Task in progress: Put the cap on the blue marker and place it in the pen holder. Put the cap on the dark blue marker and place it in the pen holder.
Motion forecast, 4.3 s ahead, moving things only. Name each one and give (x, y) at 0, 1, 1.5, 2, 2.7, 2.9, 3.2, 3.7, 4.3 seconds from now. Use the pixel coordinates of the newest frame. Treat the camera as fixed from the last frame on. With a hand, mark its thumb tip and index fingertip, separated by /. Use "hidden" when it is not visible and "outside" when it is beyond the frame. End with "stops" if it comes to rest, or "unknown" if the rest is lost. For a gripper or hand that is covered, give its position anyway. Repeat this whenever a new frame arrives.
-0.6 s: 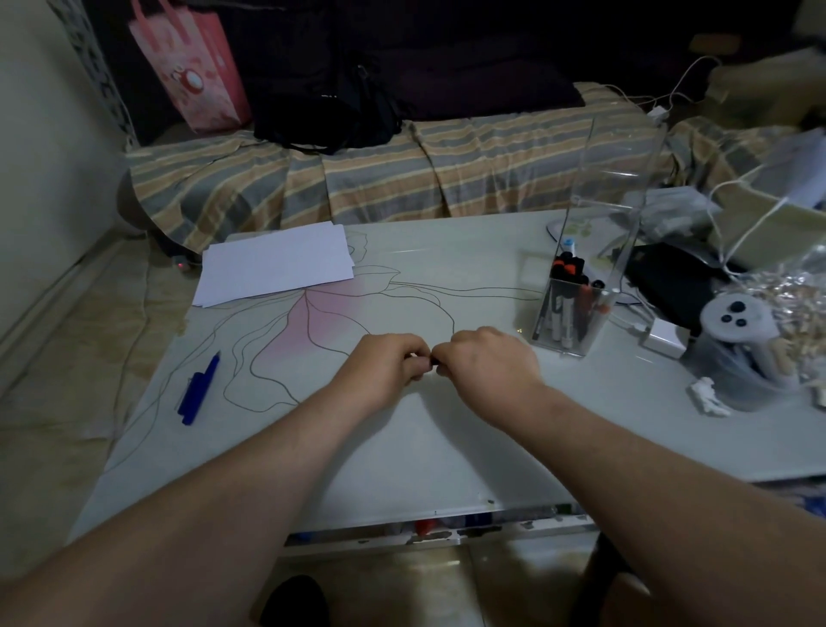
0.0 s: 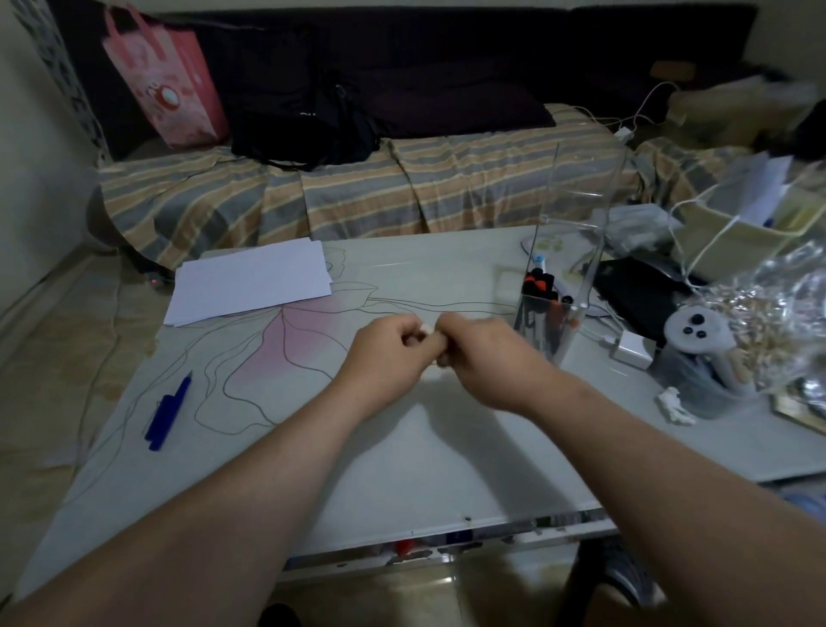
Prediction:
marker with dark cap: (436, 344) (554, 312) hidden hidden hidden hidden hidden hidden hidden
dark blue marker: (170, 411) (170, 411) (236, 412) (300, 412) (394, 401) (399, 399) (397, 391) (389, 398) (423, 347)
dark blue marker cap: (159, 418) (159, 418) (221, 425) (285, 433) (340, 410) (340, 412) (337, 405) (352, 397) (392, 346)
left hand: (444, 336)/(429, 352) (503, 353)/(510, 339) (227, 383)/(237, 374) (310, 416)/(311, 404) (346, 426)/(355, 405) (347, 430)/(357, 408) (350, 419)/(357, 401) (359, 405)/(379, 389) (408, 338)/(402, 353)
right hand: (443, 350)/(444, 350) (567, 301)/(557, 288) (381, 394)/(364, 380) (357, 433)/(348, 419) (423, 408)/(414, 396) (428, 410)/(417, 387) (416, 394)/(408, 390) (395, 390)/(397, 387) (427, 351)/(418, 357)

